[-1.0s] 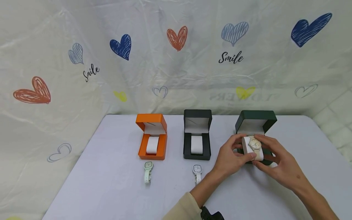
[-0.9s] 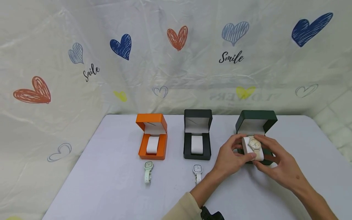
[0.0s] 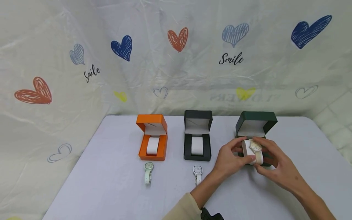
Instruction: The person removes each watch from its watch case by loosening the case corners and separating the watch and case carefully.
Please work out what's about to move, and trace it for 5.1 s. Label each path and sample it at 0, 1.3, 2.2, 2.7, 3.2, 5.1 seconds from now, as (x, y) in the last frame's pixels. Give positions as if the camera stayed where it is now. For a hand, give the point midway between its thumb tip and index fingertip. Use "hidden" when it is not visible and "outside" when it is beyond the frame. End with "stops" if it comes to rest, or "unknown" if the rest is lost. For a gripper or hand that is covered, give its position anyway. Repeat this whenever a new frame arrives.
right hand: (259, 152) (259, 154) (261, 155) (262, 157) (266, 158) unknown

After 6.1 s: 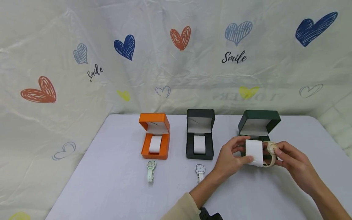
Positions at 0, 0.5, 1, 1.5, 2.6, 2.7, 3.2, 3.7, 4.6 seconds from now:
beige wristwatch: (272, 153) (272, 150) (272, 151) (271, 152) (267, 158) (267, 158) (266, 160) (267, 163) (267, 173)
white watch cushion: (254, 153) (253, 153) (245, 154) (247, 161) (253, 168) (253, 168) (254, 170) (256, 174) (257, 181)
left hand: (257, 149) (259, 149) (258, 148) (266, 158) (270, 160) (270, 161) (271, 162) (272, 167) (271, 176)
right hand: (279, 153) (280, 150) (280, 150) (277, 151) (276, 156) (275, 156) (275, 158) (274, 161) (274, 167)

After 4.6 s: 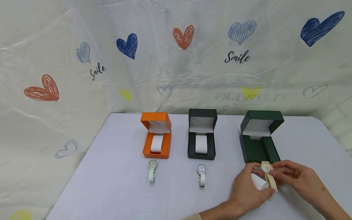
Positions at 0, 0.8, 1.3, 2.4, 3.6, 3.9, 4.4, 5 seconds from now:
beige wristwatch: (269, 174) (269, 180) (268, 182) (269, 184) stops
white watch cushion: (259, 182) (261, 186) (261, 186) (258, 181) (252, 171) (254, 168) (261, 165) (263, 164)
left hand: (274, 177) (274, 183) (274, 185) (269, 179) (257, 157) (259, 155) (265, 153) (267, 154)
right hand: (276, 168) (275, 175) (274, 176) (274, 177) (281, 166) (278, 163) stops

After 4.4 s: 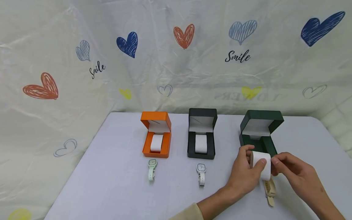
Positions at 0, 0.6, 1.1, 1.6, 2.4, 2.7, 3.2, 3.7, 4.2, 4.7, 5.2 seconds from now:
white watch cushion: (261, 165) (263, 164) (267, 161) (269, 157) (268, 152) (266, 150) (263, 147) (262, 146) stops
left hand: (265, 153) (267, 154) (269, 155) (272, 157) (270, 152) (269, 150) (266, 148) (265, 147) stops
right hand: (277, 162) (277, 163) (280, 160) (284, 156) (279, 153) (278, 151) (275, 150) (275, 148) stops

